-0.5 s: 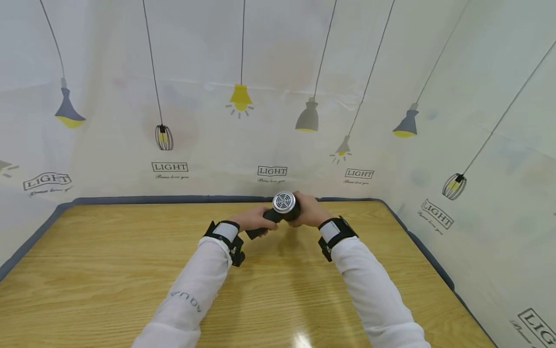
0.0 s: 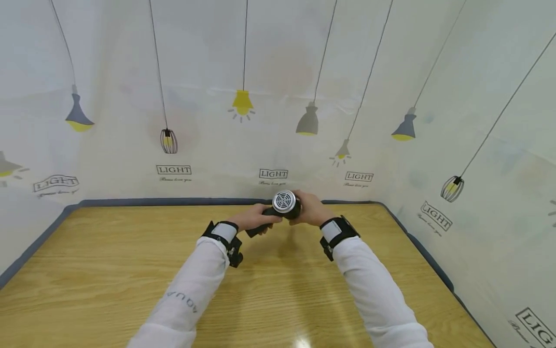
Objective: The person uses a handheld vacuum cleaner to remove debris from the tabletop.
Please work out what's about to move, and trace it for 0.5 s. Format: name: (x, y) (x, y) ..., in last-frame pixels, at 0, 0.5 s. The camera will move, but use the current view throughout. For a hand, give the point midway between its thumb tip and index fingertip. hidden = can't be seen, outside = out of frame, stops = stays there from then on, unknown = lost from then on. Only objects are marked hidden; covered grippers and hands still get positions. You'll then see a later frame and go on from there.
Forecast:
black handheld vacuum cleaner: (281, 206) (236, 202)
left hand: (281, 218) (234, 210)

